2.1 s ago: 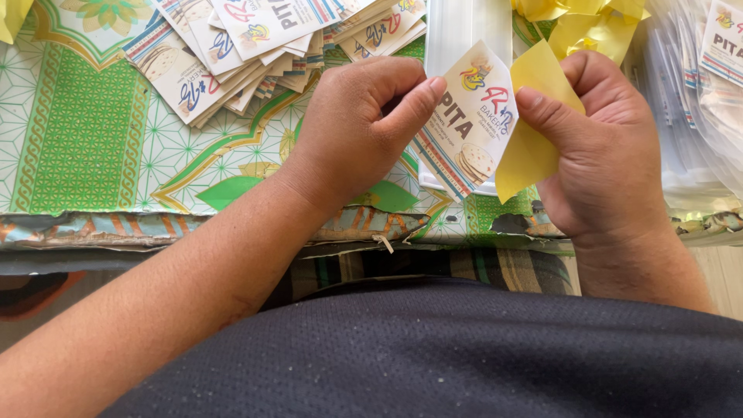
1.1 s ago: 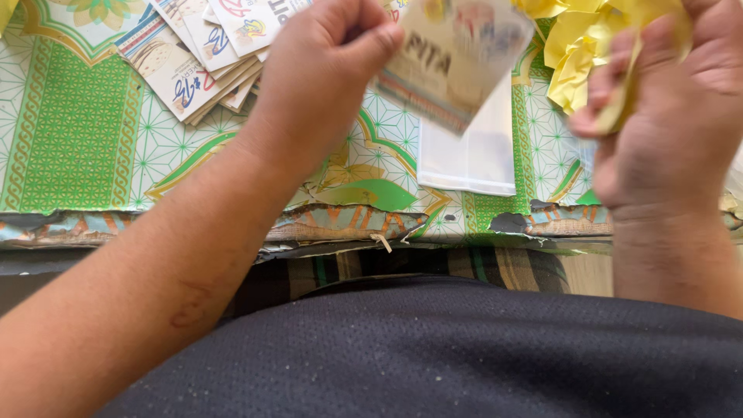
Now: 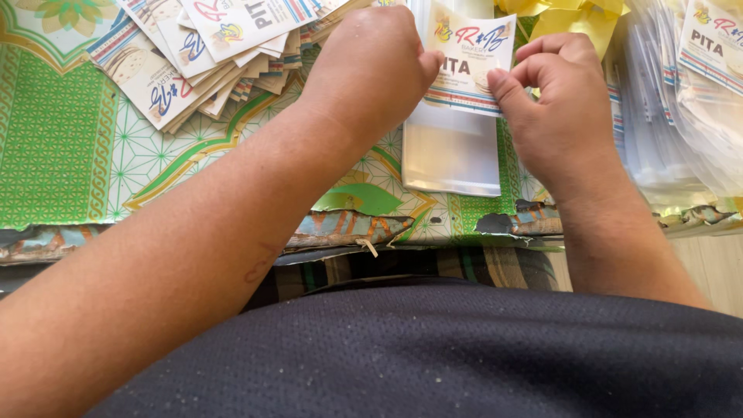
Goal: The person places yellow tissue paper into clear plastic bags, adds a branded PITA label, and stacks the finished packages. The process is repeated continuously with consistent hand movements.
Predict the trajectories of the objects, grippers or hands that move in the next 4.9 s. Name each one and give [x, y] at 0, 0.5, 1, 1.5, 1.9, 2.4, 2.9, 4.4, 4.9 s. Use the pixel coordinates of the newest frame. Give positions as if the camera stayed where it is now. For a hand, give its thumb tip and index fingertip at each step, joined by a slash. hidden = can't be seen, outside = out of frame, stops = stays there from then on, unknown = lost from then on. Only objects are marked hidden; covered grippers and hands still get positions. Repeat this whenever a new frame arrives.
PITA sticker label: [468, 60] [460, 75] [454, 73] [452, 78] [450, 75] [452, 75] [456, 75] hidden [686, 16]
clear plastic bag: [453, 104] [453, 104] [453, 104] [453, 104] [453, 104] [454, 95] [456, 93] hidden [674, 70]
left hand: [441, 54]/[407, 57] [415, 66]/[405, 42] [414, 87]/[413, 28] [420, 108]/[404, 33] [429, 115]/[405, 42] [441, 130]/[416, 38] [445, 127]/[404, 42] unknown
right hand: [493, 80]/[509, 95] [474, 94]/[513, 68] [467, 94]/[489, 44] [478, 94]/[497, 61] [481, 113]/[503, 81] [477, 118]/[505, 69] [486, 113]/[503, 70] [595, 50]/[602, 26] [518, 78]/[461, 81]

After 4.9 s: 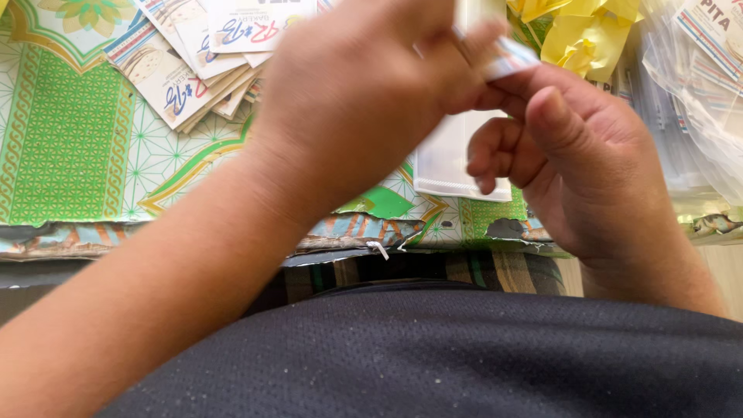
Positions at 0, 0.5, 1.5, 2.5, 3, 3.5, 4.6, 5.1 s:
PITA sticker label: [493, 56] [475, 98] [480, 97] [475, 126] [469, 120] [451, 174] [522, 29] [496, 52]
yellow backing paper: hidden hidden hidden hidden hidden hidden [629, 14] [602, 38]
left hand: [469, 59]/[473, 37] [497, 74]/outside [485, 72]/[525, 33] [505, 111]/[509, 75] [494, 94]/[505, 40] [472, 131]/[482, 111] [449, 50]/[445, 59] [456, 70]/[432, 83]
right hand: [546, 86]/[483, 88] [514, 108]/[485, 108] [567, 74]/[550, 86] [511, 115]/[505, 116] [534, 87]/[512, 94] [519, 109]/[502, 131] [560, 38]/[557, 56] [519, 70]/[531, 92]

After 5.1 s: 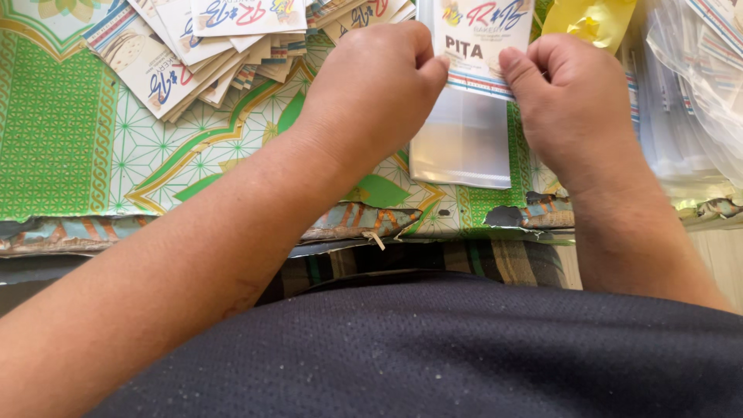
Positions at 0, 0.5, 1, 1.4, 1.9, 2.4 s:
PITA sticker label: [483, 41] [459, 63] [462, 69] stops
left hand: [443, 59]/[419, 74] [436, 93]/[410, 83] [433, 95]/[410, 50] [426, 93]/[437, 38] [428, 94]/[405, 17] [432, 101]/[414, 38]
right hand: [507, 58]/[520, 81] [473, 81]/[512, 89] [473, 81]/[520, 50] [470, 88]/[493, 34] [485, 81]/[505, 51] [499, 77]/[507, 51]

